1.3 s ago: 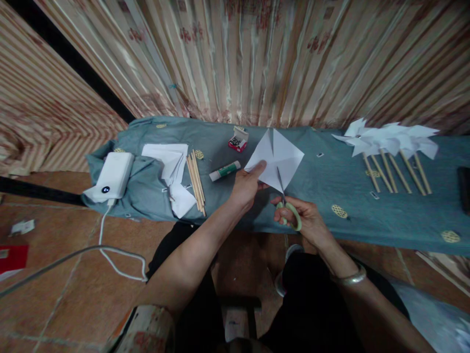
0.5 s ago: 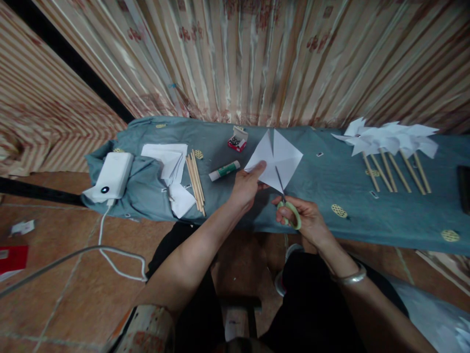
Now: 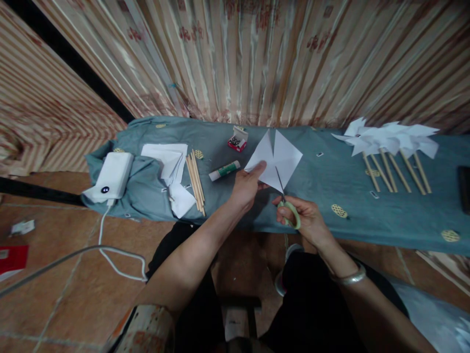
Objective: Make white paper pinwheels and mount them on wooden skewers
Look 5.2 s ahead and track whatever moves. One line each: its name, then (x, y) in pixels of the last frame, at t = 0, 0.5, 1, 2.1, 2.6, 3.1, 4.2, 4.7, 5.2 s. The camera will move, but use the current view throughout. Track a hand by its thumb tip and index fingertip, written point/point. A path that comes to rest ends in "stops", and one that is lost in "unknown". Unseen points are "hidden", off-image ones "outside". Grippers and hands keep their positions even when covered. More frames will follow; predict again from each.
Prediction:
white paper square: (275, 160) (261, 154) (279, 195) (260, 156) (266, 159) (269, 162) (268, 160) (268, 162) (271, 163)
green-handled scissors: (284, 199) (288, 206) (323, 185) (285, 204) (277, 211) (278, 211) (278, 209) stops
left hand: (269, 161)/(268, 165) (257, 151)/(253, 156) (278, 190)/(273, 189) (266, 167)/(259, 164) (271, 172)/(263, 168) (273, 174)/(266, 169) (271, 173)/(264, 171) (270, 175)/(264, 171) (273, 181)/(268, 173)
right hand: (275, 208)/(274, 206) (282, 216)/(278, 213) (299, 198)/(306, 187) (279, 212)/(270, 206) (270, 223)/(264, 218) (270, 222)/(265, 219) (267, 223)/(267, 218) (269, 221)/(268, 217) (270, 220)/(268, 215)

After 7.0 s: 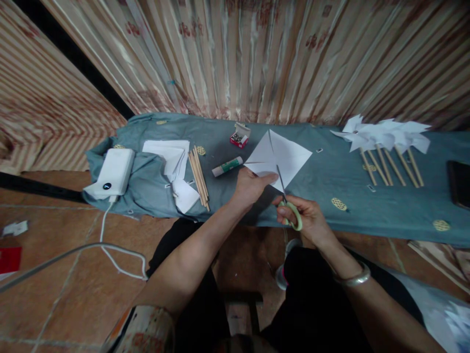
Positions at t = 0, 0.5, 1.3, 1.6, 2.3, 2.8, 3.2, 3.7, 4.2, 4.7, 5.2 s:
white paper square: (278, 159) (277, 159) (267, 153) (266, 164) (271, 180) stops
green-handled scissors: (285, 198) (285, 198) (286, 199) (305, 193) (305, 184) (302, 182) (303, 181) (287, 162) stops
green and white glue stick: (228, 167) (228, 167) (228, 167) (228, 167) (228, 167) (228, 166) (230, 164) (275, 177) (297, 161) (291, 164) (283, 169)
white glue stick cap: (217, 172) (217, 172) (217, 172) (217, 172) (217, 172) (218, 172) (219, 170) (256, 185) (233, 172) stops
left hand: (279, 176)/(274, 169) (280, 176)/(275, 172) (272, 167)/(265, 163) (271, 176)/(267, 170) (254, 172)/(256, 173) (222, 176)/(223, 163) (222, 172)/(226, 167) (272, 191)/(271, 186) (235, 176)/(239, 169) (275, 208)/(276, 190) (276, 211)/(275, 191)
right hand: (276, 209)/(275, 208) (276, 207)/(275, 207) (278, 213)/(280, 206) (303, 200)/(311, 190) (303, 191)/(312, 185) (301, 189)/(311, 183) (308, 184)/(315, 179) (269, 184)/(269, 183) (292, 169)/(292, 173) (285, 173)/(287, 172) (279, 178)/(280, 173)

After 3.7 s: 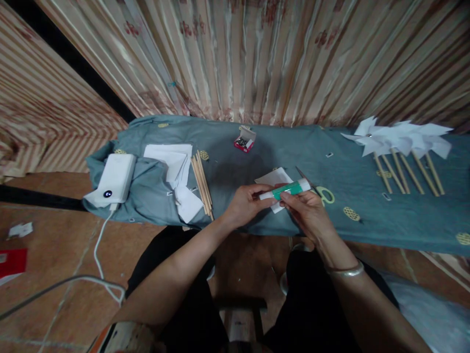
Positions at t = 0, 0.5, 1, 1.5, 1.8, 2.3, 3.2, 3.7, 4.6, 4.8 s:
green and white glue stick: (287, 190) (311, 172) (304, 174) (295, 178) (291, 180) stops
white glue stick cap: (265, 196) (238, 178) stops
left hand: (282, 202)/(280, 195) (241, 182)/(245, 174) (283, 217)/(284, 197) stops
right hand: (279, 195)/(278, 191) (303, 177)/(302, 181) (295, 181)/(297, 179) (288, 186)/(289, 179) (285, 187)/(286, 180) (283, 189)/(284, 180) (280, 190)/(280, 183) (282, 192)/(281, 184) stops

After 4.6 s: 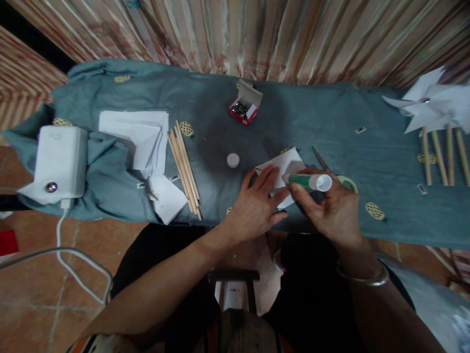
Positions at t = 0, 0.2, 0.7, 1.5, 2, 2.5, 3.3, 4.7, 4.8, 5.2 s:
white paper square: (282, 176) (282, 175) (283, 175) (283, 175) (284, 178) (288, 195) stops
green and white glue stick: (308, 181) (307, 180) (306, 177) (306, 179) (319, 170) (337, 169) (293, 179) (274, 187) (273, 187) (266, 190)
white glue stick cap: (233, 160) (233, 160) (233, 160) (233, 160) (233, 160) (241, 165) (256, 176) (249, 187) (248, 188) (245, 192)
left hand: (286, 216)/(290, 188) (286, 216)/(289, 189) (286, 216)/(289, 190) (286, 216)/(289, 190) (285, 216)/(289, 190) (262, 179)/(262, 151) (259, 181)/(257, 168) (264, 200)/(261, 177) (263, 200)/(261, 177) (260, 204)/(261, 186)
right hand: (294, 186)/(294, 176) (293, 185)/(294, 174) (292, 183)/(294, 172) (292, 185)/(293, 175) (304, 173)/(304, 165) (326, 171)/(326, 174) (302, 185)/(300, 180) (277, 189)/(273, 185) (275, 189)/(272, 186) (267, 187)/(264, 191)

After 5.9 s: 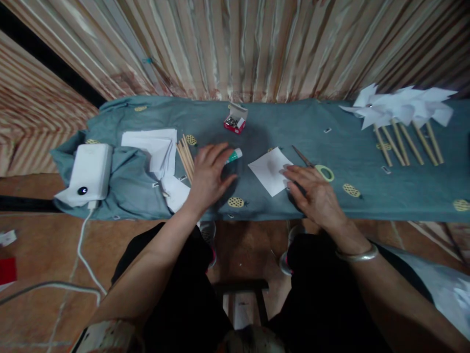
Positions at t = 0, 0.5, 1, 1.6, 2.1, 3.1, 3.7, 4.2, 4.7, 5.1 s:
white paper square: (272, 171) (280, 165) (283, 165) (285, 167) (288, 184) (288, 182) (287, 182) (287, 182) (287, 180) (286, 176)
white glue stick cap: (223, 171) (211, 165) stops
left hand: (235, 175)/(235, 153) (269, 187)/(270, 186) (269, 188)/(269, 184) (269, 184)/(268, 183) (276, 204)/(275, 205) (275, 202)/(280, 200) stops
right hand: (289, 184)/(279, 173) (289, 189)/(279, 179) (291, 190)/(285, 175) (290, 193)/(283, 180) (287, 203)/(283, 205) (286, 198)/(285, 201) (288, 199)/(287, 203) (291, 199)/(284, 197) (290, 202)/(274, 194) (287, 203)/(270, 194)

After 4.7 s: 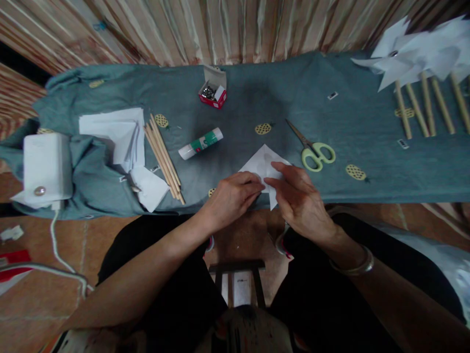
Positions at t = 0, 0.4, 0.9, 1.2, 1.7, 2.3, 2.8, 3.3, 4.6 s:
left hand: (261, 191)/(267, 192) (261, 193)/(265, 191) (246, 176)/(248, 175) (264, 196)/(261, 187) (256, 194)/(252, 193) (257, 203)/(267, 192) (261, 204)/(267, 198) (259, 203)/(269, 198) (261, 199)/(269, 196)
right hand: (278, 192)/(259, 184) (275, 193)/(255, 184) (284, 189)/(271, 173) (280, 190)/(268, 178) (280, 196)/(271, 184) (274, 192)/(272, 195) stops

